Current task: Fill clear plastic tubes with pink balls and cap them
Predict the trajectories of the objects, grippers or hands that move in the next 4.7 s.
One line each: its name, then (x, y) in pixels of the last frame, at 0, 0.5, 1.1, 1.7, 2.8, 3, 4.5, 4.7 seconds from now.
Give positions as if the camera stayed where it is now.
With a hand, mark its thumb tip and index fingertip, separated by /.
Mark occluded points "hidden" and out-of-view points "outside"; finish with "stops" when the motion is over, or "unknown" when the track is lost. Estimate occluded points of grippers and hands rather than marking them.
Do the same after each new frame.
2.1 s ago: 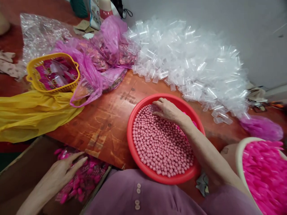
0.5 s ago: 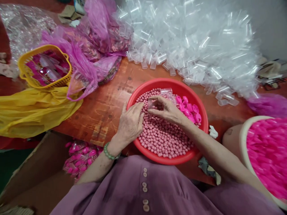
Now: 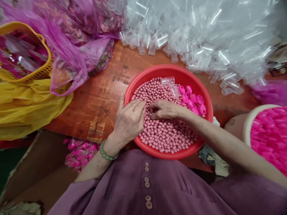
clear plastic tube: (148, 111) (156, 116) (153, 112) (160, 110) (152, 105) (151, 102) (156, 112) (156, 109)
bright pink cap: hidden hidden hidden (185, 96) (171, 109) (166, 112) (179, 105) (173, 102)
left hand: (145, 112)/(147, 104) (155, 120)/(153, 108) (159, 118)/(163, 111) (166, 116)/(167, 111) (165, 116)/(158, 105) (165, 113)/(157, 103) (164, 117)/(163, 115) (164, 115)/(164, 113)
right hand: (152, 117)/(153, 117) (148, 116)/(156, 117) (158, 113)/(154, 114) (184, 99)/(187, 91) (177, 105)/(183, 98) (172, 109)/(170, 99) (180, 109)/(176, 100) (173, 107)/(173, 94)

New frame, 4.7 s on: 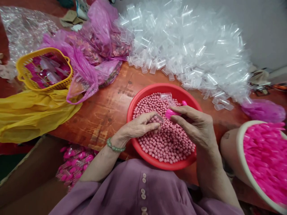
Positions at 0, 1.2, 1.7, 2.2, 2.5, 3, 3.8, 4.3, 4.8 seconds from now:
clear plastic tube: (157, 119) (152, 123) (149, 129) (70, 172) hidden hidden hidden hidden hidden
bright pink cap: (170, 113) (154, 114) (148, 118) (77, 167) hidden hidden hidden hidden hidden
clear plastic tube: (166, 96) (166, 96) (166, 96) (166, 96) (162, 96) hidden hidden (151, 113) (159, 121)
left hand: (163, 124)/(163, 123) (160, 122)/(160, 123) (151, 125)/(153, 129) (77, 166)/(83, 163) (120, 137)/(124, 129) (145, 115)/(147, 105) (142, 115)/(145, 102) (146, 115)/(148, 103) (163, 129)/(162, 121)
right hand: (170, 118)/(170, 108) (150, 124)/(153, 108) (145, 136)/(151, 109) (167, 98)/(164, 93) (163, 100)/(163, 95) (146, 111)/(142, 108) (150, 109)/(148, 112) (152, 123)/(146, 114) (162, 130)/(155, 115)

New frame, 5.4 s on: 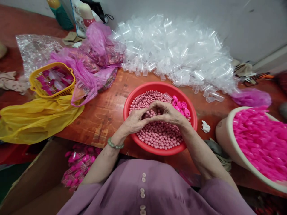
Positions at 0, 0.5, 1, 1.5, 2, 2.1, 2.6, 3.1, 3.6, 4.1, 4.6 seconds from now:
clear plastic tube: (151, 113) (149, 113) (148, 111) (146, 111) (145, 114) (145, 115) (145, 114) (144, 114) (140, 111) (142, 113) (148, 112)
bright pink cap: hidden hidden hidden hidden (174, 107) (172, 109) (169, 105) (160, 110) (155, 109) (152, 113) (154, 112)
left hand: (156, 118)/(153, 116) (153, 118)/(149, 118) (153, 115)/(150, 116) (153, 115)/(149, 116) (153, 120)/(151, 117) (154, 119)/(152, 116) (153, 117)/(154, 115) (155, 117)/(153, 115) (152, 112)/(150, 108) (153, 112)/(150, 112) (153, 113)/(149, 109)
right hand: (149, 120)/(150, 113) (149, 121)/(154, 113) (151, 116)/(152, 109) (154, 110)/(165, 110) (175, 107)/(172, 106) (176, 110)/(170, 108) (170, 102)/(168, 101) (166, 105)/(166, 103) (157, 111)/(160, 108) (148, 117)/(147, 108) (150, 113)/(149, 111)

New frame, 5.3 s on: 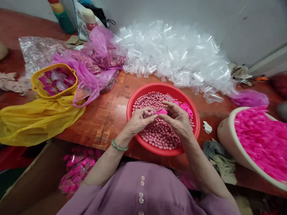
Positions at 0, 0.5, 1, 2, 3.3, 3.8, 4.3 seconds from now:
clear plastic tube: (148, 113) (152, 116) (152, 114) (151, 118) (148, 121) hidden hidden
bright pink cap: (161, 112) (160, 105) (155, 105) (149, 110) (147, 112) hidden hidden
left hand: (161, 116)/(158, 115) (159, 124)/(158, 120) (157, 118)/(158, 121) (155, 114)/(154, 118) (147, 105)/(148, 112) unknown
right hand: (158, 115)/(160, 105) (159, 106)/(156, 99) (155, 107)/(155, 102) (147, 121)/(147, 105) (143, 123)/(143, 105) (170, 101)/(169, 97) (164, 98)/(166, 94)

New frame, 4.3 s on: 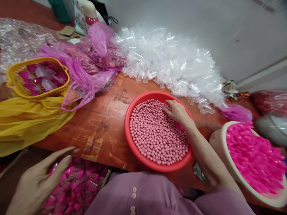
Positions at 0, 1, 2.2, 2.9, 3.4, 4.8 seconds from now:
clear plastic tube: (165, 107) hidden (157, 124) (154, 119) (153, 117) (150, 123)
bright pink cap: hidden hidden hidden hidden (176, 115) (166, 120)
left hand: (78, 152)/(83, 145) (148, 128)/(148, 125) (156, 131)/(156, 127) (158, 125)/(156, 122) (159, 125)/(157, 121) (159, 132)/(164, 117)
right hand: (164, 108)/(165, 103) (159, 115)/(158, 117) (158, 129)/(155, 119) (170, 122)/(171, 118) (176, 123)/(175, 123) (152, 128)/(152, 118)

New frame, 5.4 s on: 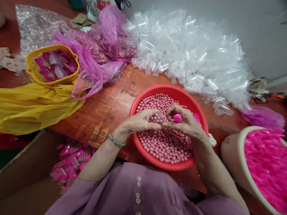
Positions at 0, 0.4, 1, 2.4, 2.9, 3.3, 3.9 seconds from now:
clear plastic tube: (157, 119) (156, 120) (153, 111) (148, 101) (154, 109) (154, 110) (155, 112)
bright pink cap: (178, 118) (174, 121) (173, 109) (165, 105) (160, 100) (158, 102) (158, 106)
left hand: (163, 129)/(160, 122) (163, 131)/(160, 123) (164, 119)/(160, 114) (154, 105)/(154, 103) (163, 116)/(165, 106) (162, 111)/(162, 111) (160, 112)/(159, 115)
right hand: (162, 126)/(168, 119) (159, 128)/(167, 125) (171, 110)/(165, 115) (164, 110)/(167, 101) (161, 102)/(161, 97) (159, 104)/(158, 101) (153, 117)/(156, 104)

